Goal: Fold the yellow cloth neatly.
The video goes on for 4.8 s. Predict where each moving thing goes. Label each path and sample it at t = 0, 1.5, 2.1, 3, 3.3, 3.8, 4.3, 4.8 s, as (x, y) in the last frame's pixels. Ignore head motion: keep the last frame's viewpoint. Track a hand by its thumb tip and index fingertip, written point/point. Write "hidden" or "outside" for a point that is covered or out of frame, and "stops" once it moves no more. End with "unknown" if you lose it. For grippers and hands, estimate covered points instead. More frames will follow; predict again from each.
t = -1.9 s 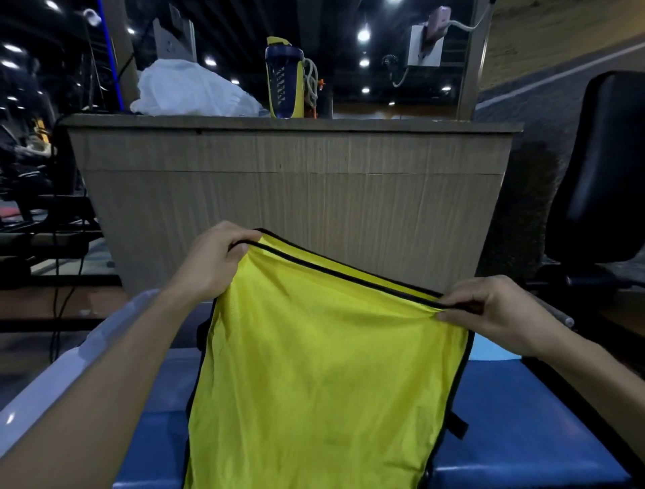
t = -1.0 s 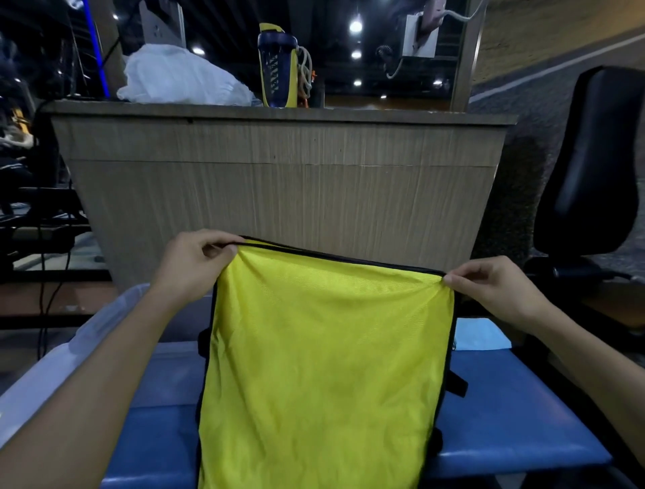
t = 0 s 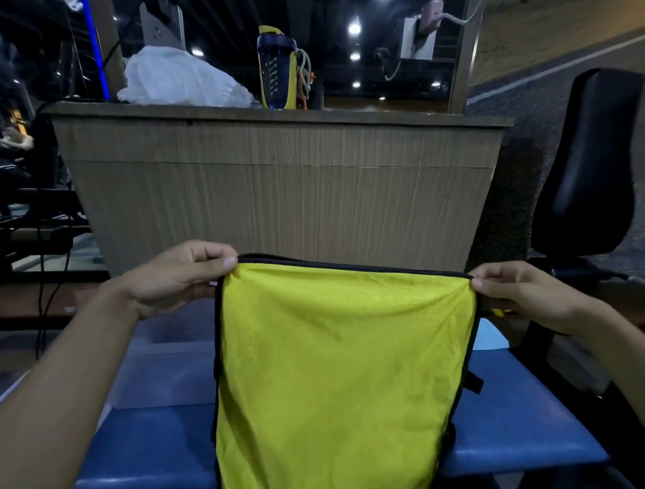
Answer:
yellow cloth vest with black trim: (338, 388) (345, 421) (405, 396) (343, 368) (341, 368) (359, 385) (347, 395) (552, 353)
left hand: (239, 269)/(234, 279) (327, 258)/(351, 286) (362, 346)/(346, 313) (324, 198)/(329, 214) (308, 186)/(310, 180) (305, 229)/(288, 235) (406, 230)/(419, 237) (484, 217)/(498, 224)
right hand: (473, 285)/(469, 295) (355, 285)/(357, 283) (392, 246)/(384, 247) (420, 241)/(403, 230) (403, 232)/(390, 219) (403, 252)/(391, 236) (441, 300)/(439, 303) (554, 206)/(552, 197)

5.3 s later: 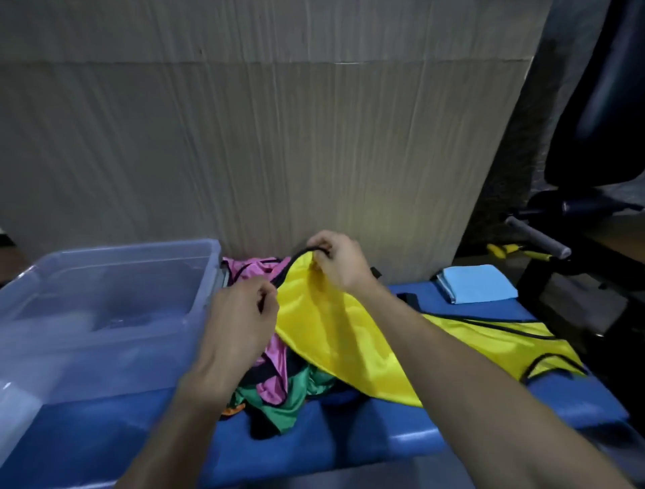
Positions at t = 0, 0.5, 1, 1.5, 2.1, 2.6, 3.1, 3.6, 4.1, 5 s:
yellow cloth vest with black trim: (378, 358) (385, 350) (386, 330) (386, 336) (383, 337) (380, 338) (379, 337) (378, 337) (377, 336) (372, 340)
left hand: (266, 294)/(274, 305) (323, 302)/(316, 289) (415, 341)/(407, 331) (425, 359)/(418, 346) (429, 379)/(424, 353) (429, 378)/(423, 355) (427, 376)/(422, 355) (426, 375)/(422, 354) (440, 377)/(434, 355) (436, 364)/(434, 345)
right hand: (323, 256)/(310, 250) (337, 272)/(326, 257) (537, 314)/(546, 313) (554, 318)/(559, 329) (540, 325)/(551, 317) (561, 351)/(562, 343) (567, 346)/(563, 345) (569, 352)/(569, 346) (567, 330)/(570, 345) (527, 334)/(556, 347)

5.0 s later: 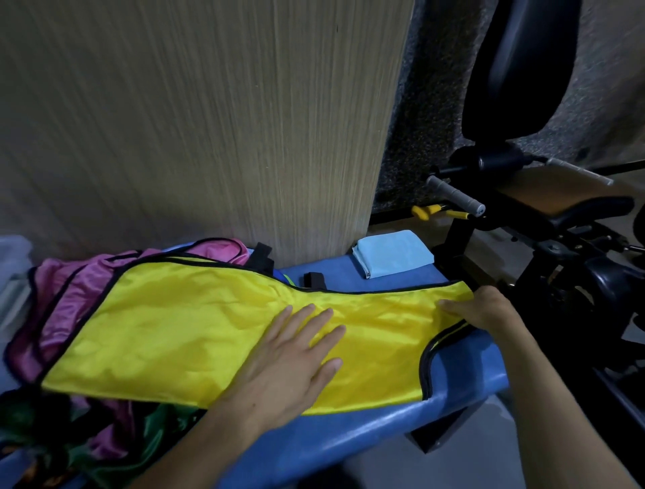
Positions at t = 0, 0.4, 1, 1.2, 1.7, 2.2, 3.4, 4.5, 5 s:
yellow cloth vest with black trim: (272, 338) (287, 343) (270, 341) (262, 345) (220, 333) (208, 329) (221, 327) stops
left hand: (337, 361)/(339, 334) (252, 298)/(249, 296) (190, 278)/(199, 263) (178, 268)/(180, 255) (173, 253)/(170, 247) (145, 234)/(153, 270) (148, 241)/(140, 256) (193, 296)/(194, 260) (192, 295)/(194, 259)
right hand: (440, 304)/(468, 313) (454, 285)/(458, 289) (371, 247)/(368, 253) (306, 254)/(314, 270) (224, 242)/(228, 249) (147, 283)/(151, 255) (277, 283)/(281, 285) (292, 289)/(310, 306) (284, 285)/(288, 308)

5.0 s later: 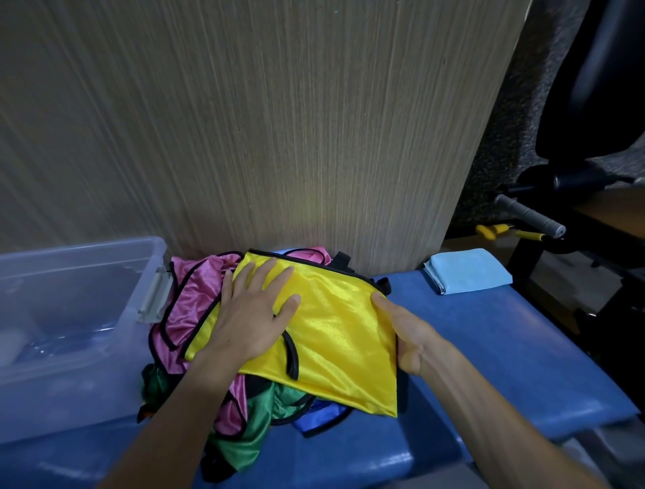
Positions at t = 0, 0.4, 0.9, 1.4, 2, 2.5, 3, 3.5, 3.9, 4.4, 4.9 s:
yellow cloth vest with black trim: (312, 333) (312, 333) (313, 330) (447, 366) (488, 383) (493, 372) (422, 370) stops
left hand: (294, 296)/(290, 264) (294, 297)/(289, 266) (290, 297)/(294, 273) (424, 364)/(417, 325) (484, 379)/(479, 334) (476, 367)/(470, 326) (404, 330)/(410, 335) (402, 362)/(384, 319) (399, 360)/(380, 313) (431, 442)/(432, 402) (408, 434)/(411, 420)
right hand: (369, 294)/(367, 317) (367, 290)/(364, 312) (371, 290)/(375, 306) (491, 311)/(497, 319) (550, 361)/(554, 363) (554, 366)/(525, 320) (384, 362)/(395, 302) (449, 435)/(438, 398) (497, 443)/(473, 428) (464, 467)/(438, 426) (480, 434)/(465, 421)

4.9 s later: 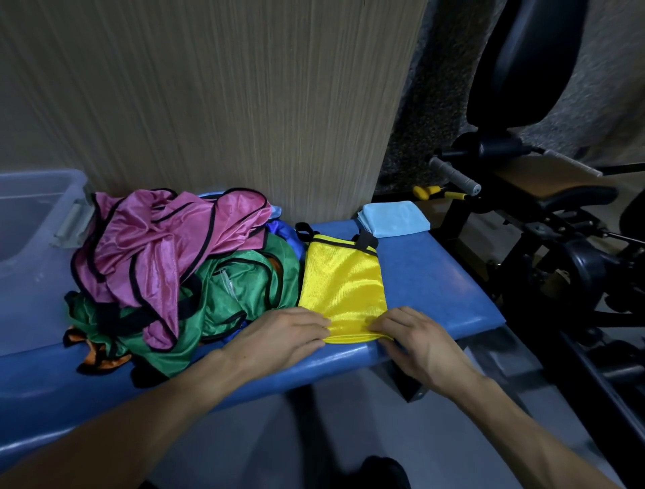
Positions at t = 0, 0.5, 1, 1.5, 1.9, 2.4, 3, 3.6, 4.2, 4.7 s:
yellow cloth vest with black trim: (343, 289) (344, 284) (355, 270) (363, 287) (344, 280) stops
left hand: (323, 341)/(328, 333) (300, 325)/(325, 302) (316, 279)/(322, 268) (331, 233)/(327, 244) (319, 239)/(309, 232) (349, 313)/(346, 309) (346, 311)/(349, 307) (349, 314)/(363, 302) (351, 321)/(370, 305) (351, 330)/(345, 334)
right hand: (381, 338)/(372, 330) (379, 330)/(370, 316) (393, 280)/(383, 278) (384, 256)/(386, 256) (378, 318)/(381, 305) (376, 323)/(388, 312) (378, 315)/(389, 310) (377, 365)/(387, 332) (386, 353)/(374, 347) (369, 299)/(370, 303)

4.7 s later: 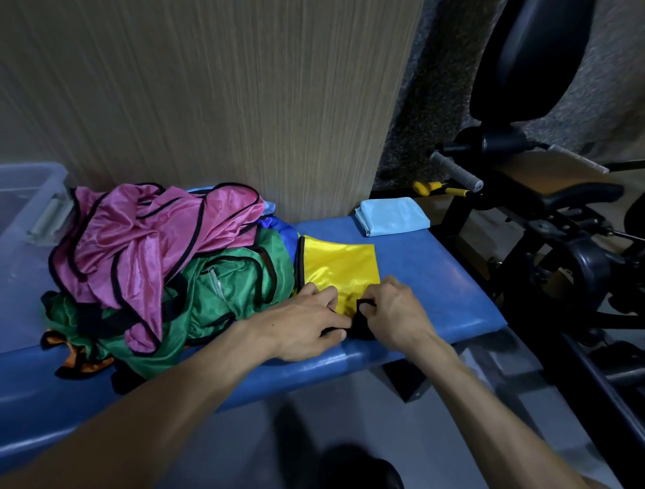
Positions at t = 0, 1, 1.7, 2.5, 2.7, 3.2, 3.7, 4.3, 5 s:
yellow cloth vest with black trim: (339, 282) (336, 288) (336, 288) (339, 286) (336, 287) (335, 286) (334, 285) (354, 316) (351, 306)
left hand: (344, 333)/(338, 337) (301, 341)/(289, 331) (328, 354)/(311, 336) (311, 338)/(311, 325) (316, 310)/(309, 306) (315, 300)/(313, 294) (304, 329)/(312, 300) (324, 322)/(301, 336) (322, 284)/(300, 307)
right hand: (365, 300)/(366, 304) (323, 333)/(329, 302) (316, 342)/(333, 307) (315, 351)/(312, 302) (314, 356)/(313, 308) (354, 352)/(344, 313) (369, 333)/(355, 311) (394, 334)/(380, 322) (369, 278)/(371, 284)

